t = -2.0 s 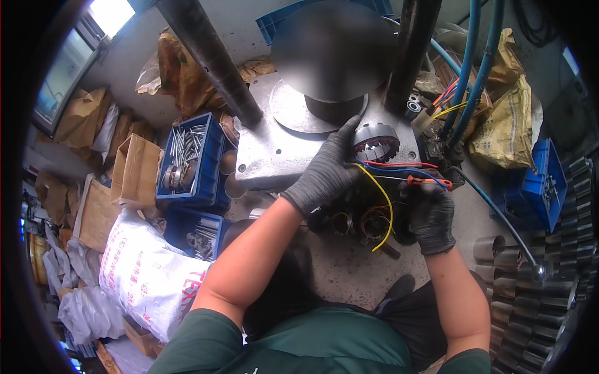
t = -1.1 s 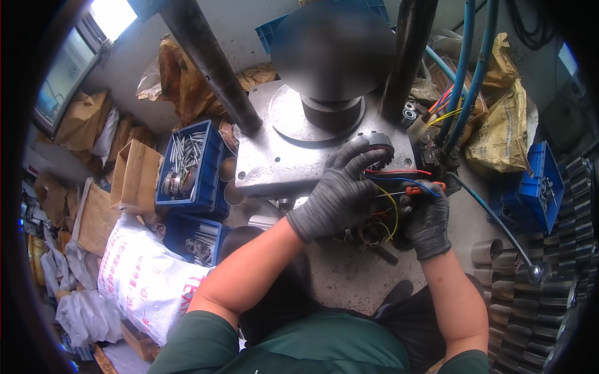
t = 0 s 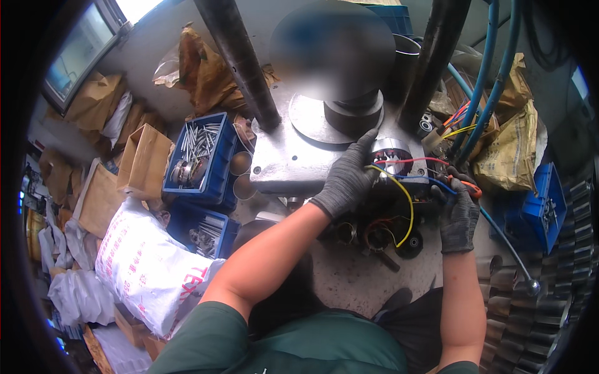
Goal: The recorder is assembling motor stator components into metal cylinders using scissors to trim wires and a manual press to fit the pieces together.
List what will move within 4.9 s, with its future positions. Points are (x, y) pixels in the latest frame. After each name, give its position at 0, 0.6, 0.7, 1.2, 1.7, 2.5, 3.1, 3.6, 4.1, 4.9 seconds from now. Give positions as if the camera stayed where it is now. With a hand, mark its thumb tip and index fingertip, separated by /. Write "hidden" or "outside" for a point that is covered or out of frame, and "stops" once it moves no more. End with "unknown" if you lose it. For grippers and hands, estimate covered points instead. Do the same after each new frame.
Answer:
motor stator ring with coloured wires: (389, 157) (398, 182) (398, 182) (396, 183) (397, 186) (382, 176) (376, 174) (374, 169) (363, 161) (414, 218)
orange-handled screwdriver: (463, 185) (441, 199) (440, 199) (443, 203) (446, 206) (426, 213) (431, 201) (453, 183) (414, 166) (367, 149)
left hand: (378, 167)/(371, 133) (380, 171)/(381, 164) (384, 175)/(377, 158) (379, 178)/(373, 151) (378, 187)/(387, 170) (370, 177)/(392, 191) (369, 183)/(387, 194) (367, 180)/(387, 190) (355, 173)/(368, 172) (388, 214)/(394, 197)
right hand: (454, 180)/(456, 172) (423, 195)/(428, 177) (423, 196)/(427, 178) (426, 200)/(432, 181) (427, 205)/(436, 187) (411, 207)/(422, 203) (413, 199)/(423, 194) (440, 182)/(442, 176) (391, 158)/(383, 142) (446, 217)/(420, 198)

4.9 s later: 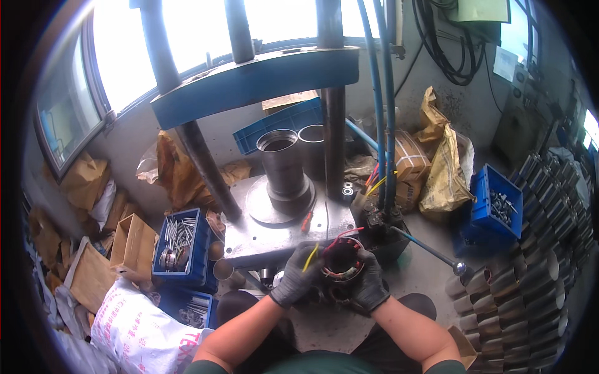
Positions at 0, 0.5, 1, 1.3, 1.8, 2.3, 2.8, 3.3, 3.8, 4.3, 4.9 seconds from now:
motor stator ring with coloured wires: (343, 259) (341, 273) (335, 273) (330, 276) (334, 277) (344, 267) (314, 175) (274, 132) stops
left hand: (322, 261)/(326, 250) (337, 280)/(344, 269) (334, 276)/(329, 253) (338, 283)/(332, 260) (340, 275)/(333, 252) (339, 295)/(340, 263) (319, 202)/(312, 176) (280, 144)/(269, 137) (280, 147)/(272, 136) (277, 149)/(272, 139) (262, 180)/(251, 158)
right hand: (364, 250)/(343, 244) (351, 263)/(338, 259) (347, 273)/(332, 262) (341, 281)/(326, 263) (346, 271)/(331, 259) (380, 244)/(345, 247) (347, 250)/(337, 252) (313, 293)/(311, 285) (311, 303)/(309, 294) (302, 314)/(305, 298) (355, 299)/(355, 288)

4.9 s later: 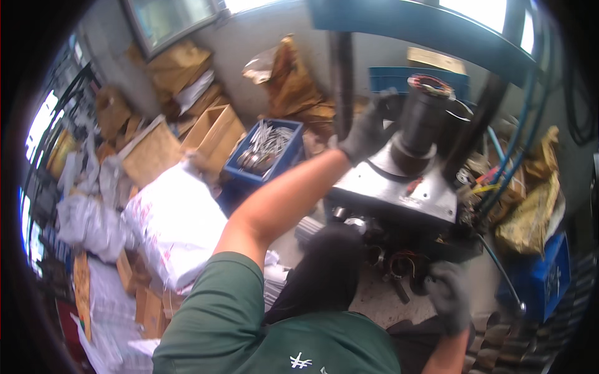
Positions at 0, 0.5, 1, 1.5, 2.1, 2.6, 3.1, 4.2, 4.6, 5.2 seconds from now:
steel cylinder sleeve: (310, 230) (314, 233) (314, 244) (313, 246) (310, 251) (314, 250) (311, 247) (305, 232) stops
striped wrapping paper: (310, 230) (314, 233) (313, 244) (312, 245) (307, 250) (311, 249) (308, 247) (300, 231) (299, 231) (298, 218)
left hand: (401, 124)/(397, 98) (301, 237)/(295, 240) (303, 247)/(304, 242) (302, 247)/(304, 242) (302, 254)/(305, 250) (303, 247)/(296, 247) (315, 256)/(320, 249) (317, 241)/(309, 224) (305, 237)/(304, 229) (314, 215)/(311, 207)
right hand: (431, 286)/(437, 276) (517, 307)/(521, 296) (472, 290)/(481, 280) (442, 283)/(453, 279) (455, 274)/(454, 268) (458, 273)/(453, 267) (470, 270)/(469, 256) (455, 273)/(462, 260) (450, 282)/(454, 270) (451, 284)/(453, 276)

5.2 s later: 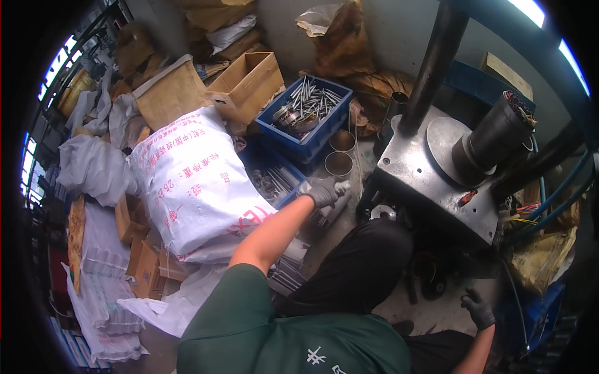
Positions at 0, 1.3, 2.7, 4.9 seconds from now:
steel cylinder sleeve: (328, 208) (293, 226) (292, 224) hidden
striped wrapping paper: (331, 196) (332, 169) (348, 192) (363, 201)
left hand: (346, 195)/(342, 185) (314, 167)/(322, 134) (283, 216)/(284, 213) (346, 186)/(354, 162)
right hand: (464, 300)/(466, 291) (480, 262)/(479, 231) (349, 178)/(353, 159) (361, 196)/(360, 179)

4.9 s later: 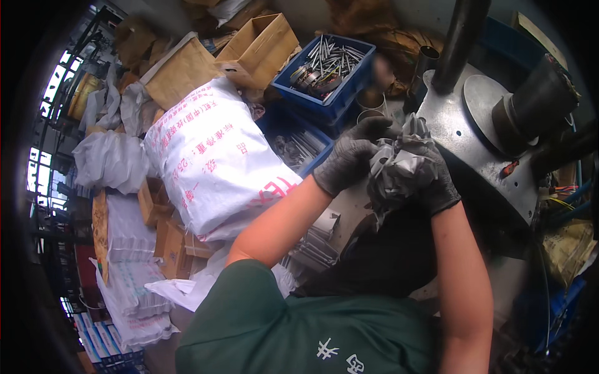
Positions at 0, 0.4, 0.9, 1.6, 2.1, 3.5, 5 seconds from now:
striped wrapping paper: (401, 166) (396, 167) (389, 165) (400, 168) (388, 170) (387, 166) (405, 163)
steel cylinder sleeve: (322, 225) (322, 225) (311, 214) (358, 208) (307, 229) (314, 238) (314, 238)
striped wrapping paper: (322, 225) (322, 225) (311, 213) (358, 208) (348, 203) (355, 203) (389, 171)
left hand: (381, 149)/(389, 122) (363, 190)/(363, 177) (327, 229)/(327, 222) (349, 206)/(348, 203) (361, 209)/(351, 199) (351, 181)/(350, 176) (392, 124)/(395, 110)
right hand: (398, 161)/(397, 141) (396, 155)/(393, 138) (404, 147)/(398, 138) (402, 149)/(398, 139) (402, 149)/(398, 138) (398, 147)/(392, 138) (413, 147)/(397, 135)

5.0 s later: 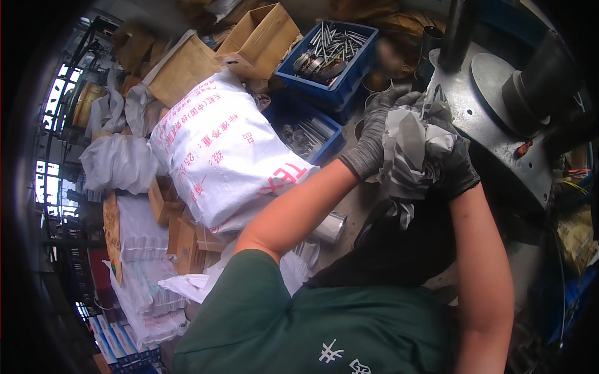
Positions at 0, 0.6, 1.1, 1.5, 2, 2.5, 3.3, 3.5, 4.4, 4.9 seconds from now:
striped wrapping paper: (419, 145) (402, 145) (402, 144) (400, 144) (395, 145) (394, 147) (396, 147) (394, 147) (411, 131) (398, 158)
steel cylinder sleeve: (328, 227) (323, 223) (352, 207) (338, 223) (337, 225) (338, 237) hidden hidden hidden hidden
striped wrapping paper: (328, 227) (323, 223) (353, 203) (338, 219) (338, 220) (340, 234) (345, 206) (348, 192) (347, 134) (365, 147)
left hand: (404, 104)/(406, 90) (346, 246)/(348, 240) (351, 224)/(351, 222) (337, 243)/(344, 238) (351, 231)/(345, 223) (328, 256)/(338, 243) (336, 200)/(341, 190) (345, 212)/(355, 201) (338, 133)/(335, 118) (378, 133)/(395, 129)
right hand: (427, 127)/(410, 116) (410, 128)/(403, 117) (416, 126)/(410, 111) (412, 125)/(408, 118) (411, 125)/(407, 116) (407, 135)/(401, 122) (413, 128)/(410, 118) (408, 129)/(406, 117) (432, 120)/(430, 101) (407, 152)/(396, 134)

